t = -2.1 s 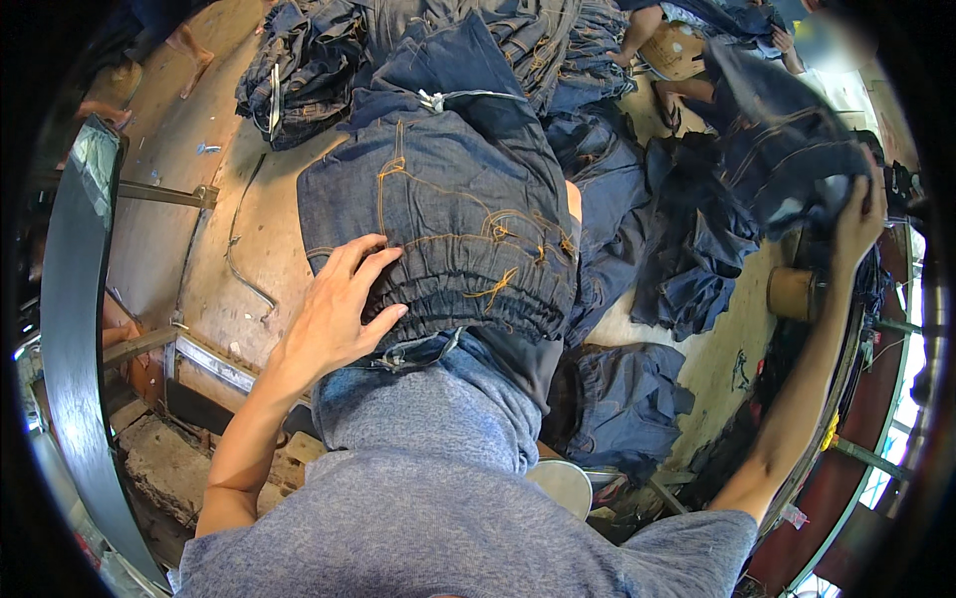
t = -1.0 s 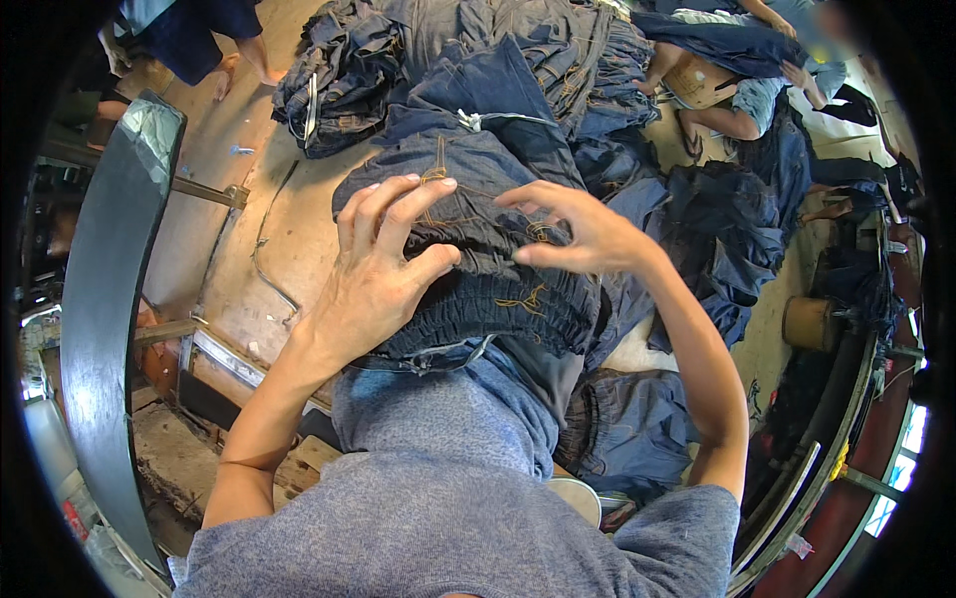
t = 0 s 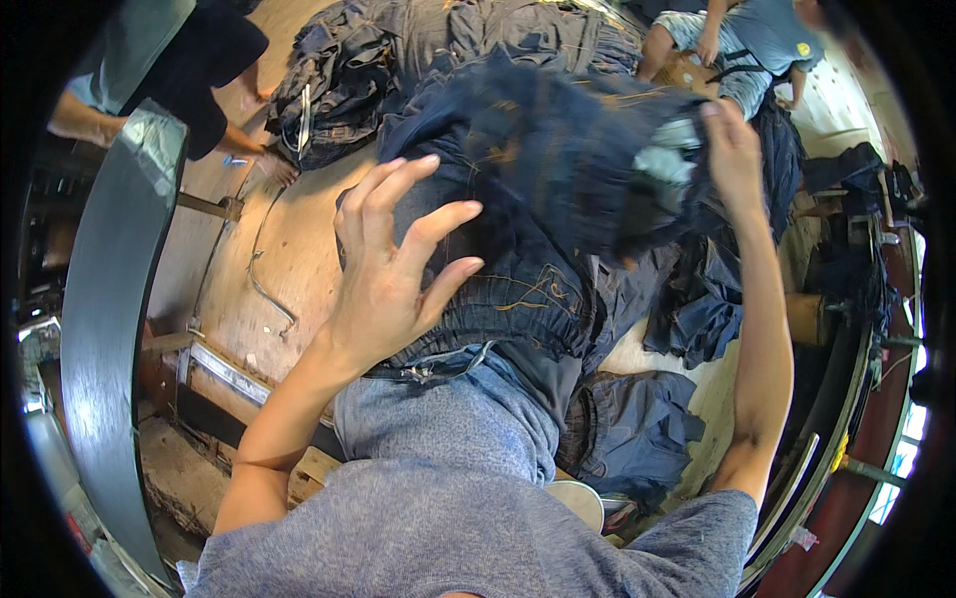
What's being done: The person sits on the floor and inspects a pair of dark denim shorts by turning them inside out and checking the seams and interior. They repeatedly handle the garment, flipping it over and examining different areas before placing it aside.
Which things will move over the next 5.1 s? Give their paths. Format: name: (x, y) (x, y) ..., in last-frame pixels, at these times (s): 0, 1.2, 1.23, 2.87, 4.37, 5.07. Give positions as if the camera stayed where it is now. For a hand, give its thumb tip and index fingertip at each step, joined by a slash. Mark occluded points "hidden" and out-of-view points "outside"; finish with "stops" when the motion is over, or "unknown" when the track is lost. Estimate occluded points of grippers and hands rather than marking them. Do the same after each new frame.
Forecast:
dark denim pants with orange stitching: (500, 284) (496, 232) (498, 230) (836, 180) hidden hidden
dark denim pants with orange stitching: hidden hidden hidden (480, 235) (608, 142) (772, 404)
left hand: (467, 262)/(467, 211) (436, 301)/(432, 273) (442, 296)/(435, 269) (445, 342)/(448, 282) (507, 292)/(497, 239) (413, 209)/(394, 173)
right hand: (705, 104)/(698, 103) (633, 381)/(641, 370) (629, 365)/(638, 353) (910, 234)/(914, 233) (747, 100)/(740, 99) (810, 522)/(822, 511)

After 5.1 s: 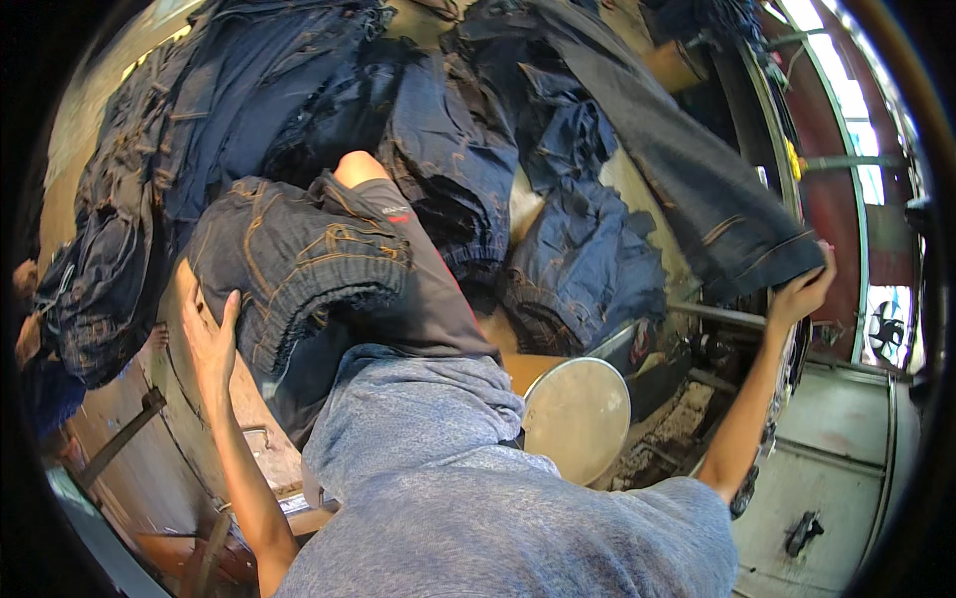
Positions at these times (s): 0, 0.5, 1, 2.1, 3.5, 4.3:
dark denim pants with orange stitching: hidden hidden hidden hidden (309, 205) (331, 123)
dark denim pants with orange stitching: hidden hidden hidden (244, 291) (230, 341) (230, 341)
white fabric tie strip: hidden hidden (296, 324) (320, 270) (341, 198) (359, 129)
left hand: (228, 293)/(195, 279) (235, 314)/(222, 306) (198, 287)/(200, 276) (223, 372)/(195, 351) (222, 392)/(213, 369) (307, 229)/(286, 240)
right hand: (816, 262)/(820, 244) (550, 272)/(553, 254) (316, 299)/(269, 252) (272, 402)/(233, 381) (322, 174)/(323, 170) (419, 26)/(392, 37)

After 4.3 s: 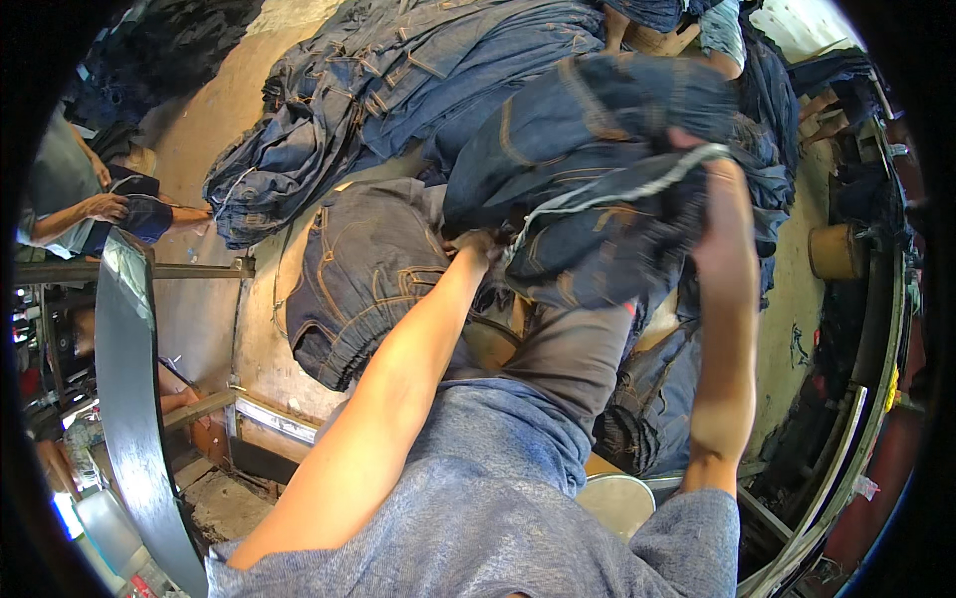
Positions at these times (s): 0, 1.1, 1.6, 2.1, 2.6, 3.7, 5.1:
dark denim pants with orange stitching: (590, 172) (609, 293) (608, 287) (610, 272) (611, 269) (361, 279) (374, 282)
dark denim pants with orange stitching: hidden (483, 276) (483, 275) (489, 203) (386, 162) hidden hidden
white fabric tie strip: (612, 194) (644, 324) (639, 313) (629, 286) (630, 270) hidden hidden
left hand: (487, 234)/(462, 230) (471, 291)/(484, 316) (460, 282)/(465, 301) (482, 170)/(484, 174) (253, 148)/(282, 128) (301, 355)/(312, 338) (392, 333)/(355, 289)
right hand: (697, 141)/(670, 134) (573, 362)/(606, 341) (573, 359)/(605, 336) (581, 344)/(602, 315) (602, 342)/(618, 302) (341, 348)/(333, 299) (522, 197)/(531, 191)

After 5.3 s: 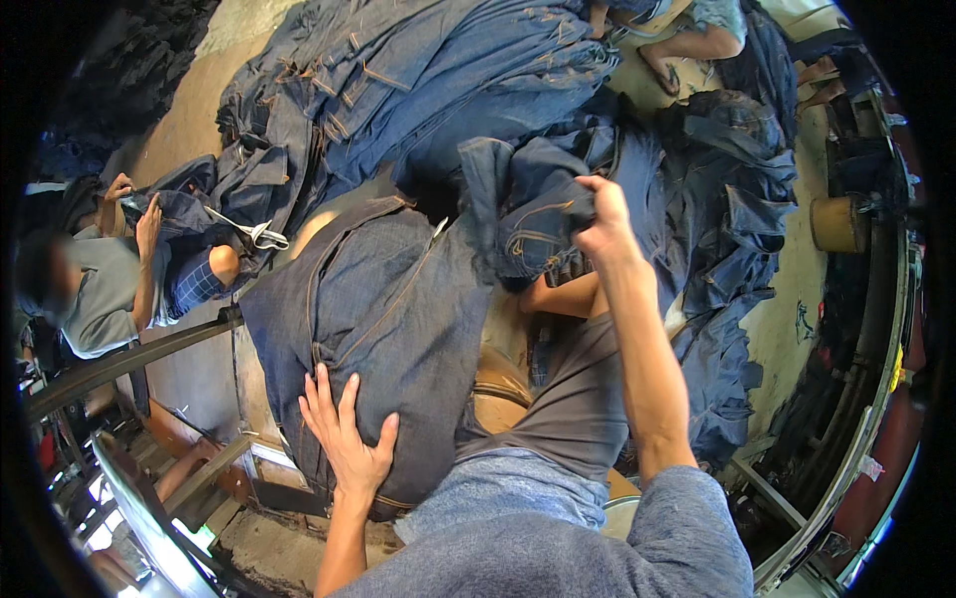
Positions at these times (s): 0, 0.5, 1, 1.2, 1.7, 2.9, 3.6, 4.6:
dark denim pants with orange stitching: (530, 209) (639, 333) (582, 389) (584, 411) (617, 413) (847, 189) hidden hidden
left hand: (394, 416)/(352, 377) (472, 351)/(532, 332) (562, 423)/(559, 413) (567, 425)/(565, 398) (625, 527)/(626, 470) (343, 420)/(326, 393) (313, 485)/(321, 452) (298, 461)/(294, 457)
right hand: (576, 177)/(561, 175) (755, 362)/(736, 327) (585, 439)/(613, 385) (644, 382)/(623, 378) (703, 395)/(682, 379) unknown

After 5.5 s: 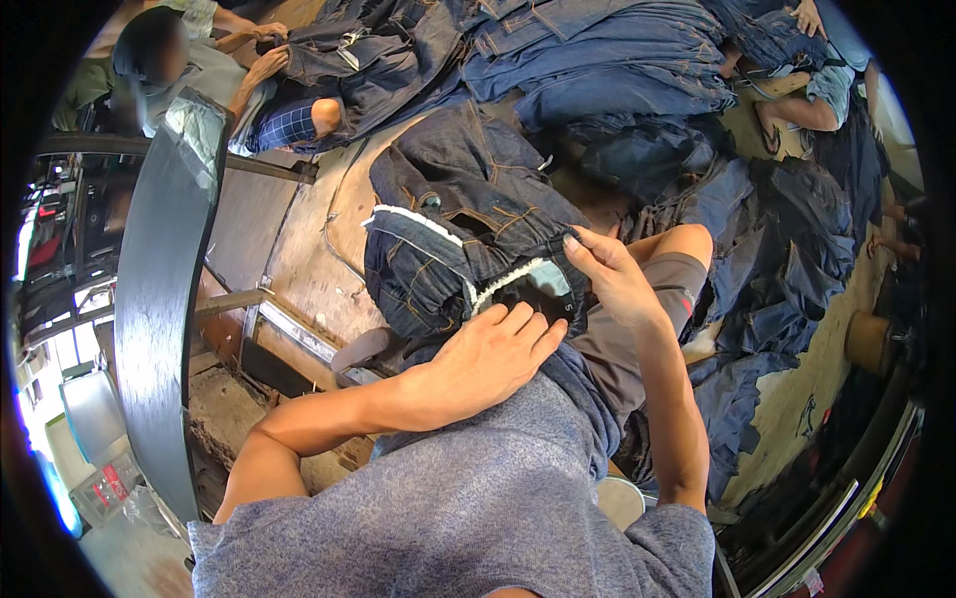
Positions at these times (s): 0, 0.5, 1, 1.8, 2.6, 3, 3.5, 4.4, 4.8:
dark denim pants with orange stitching: (478, 224) (658, 122) (877, 153) hidden hidden hidden hidden hidden hidden
dark denim pants with orange stitching: hidden (479, 256) (479, 256) (458, 232) (493, 195) (503, 183) (536, 222) hidden hidden
white fabric tie strip: (433, 247) (518, 168) (496, 198) (470, 197) hidden hidden hidden (587, 253) (587, 253)
left hand: (521, 359)/(556, 320) (450, 278)/(437, 232) (429, 268)/(424, 215) (367, 290)/(365, 239) (471, 210)/(488, 177) (480, 221)/(523, 147) (522, 283)/(611, 244) (434, 298)/(454, 225) (431, 319)/(436, 256)
right hand: (562, 242)/(537, 235) (804, 72)/(786, 66) unknown

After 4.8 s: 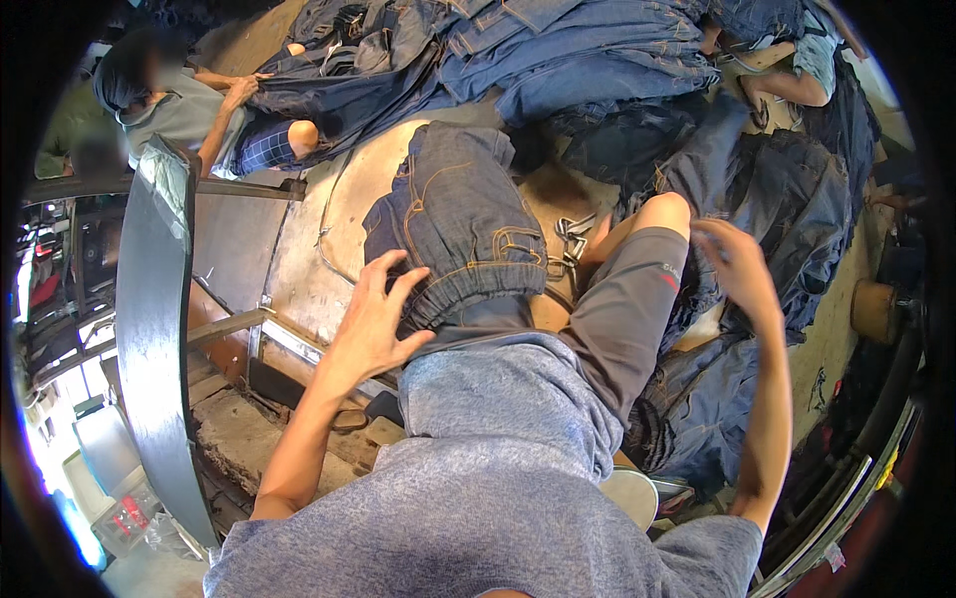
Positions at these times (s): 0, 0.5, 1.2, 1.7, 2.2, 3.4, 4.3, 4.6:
dark denim pants with orange stitching: (456, 224) (441, 219) (460, 199) (457, 182) (598, 33) hidden hidden hidden
dark denim pants with orange stitching: hidden hidden (462, 286) (462, 286) (462, 286) (449, 210) (424, 205) (414, 208)
left hand: (423, 330)/(421, 268) (422, 301)/(403, 286) (427, 265)/(432, 182) (435, 238)/(402, 159) (474, 316)/(453, 261) (436, 277)/(431, 269) (487, 294)/(493, 244) (493, 295)/(497, 255)
right hand: (704, 244)/(698, 228) (454, 301)/(436, 261) (478, 167)/(470, 172) (451, 202)/(458, 183) outside (487, 279)/(482, 222) (463, 179)/(468, 197) (474, 171)/(463, 187)

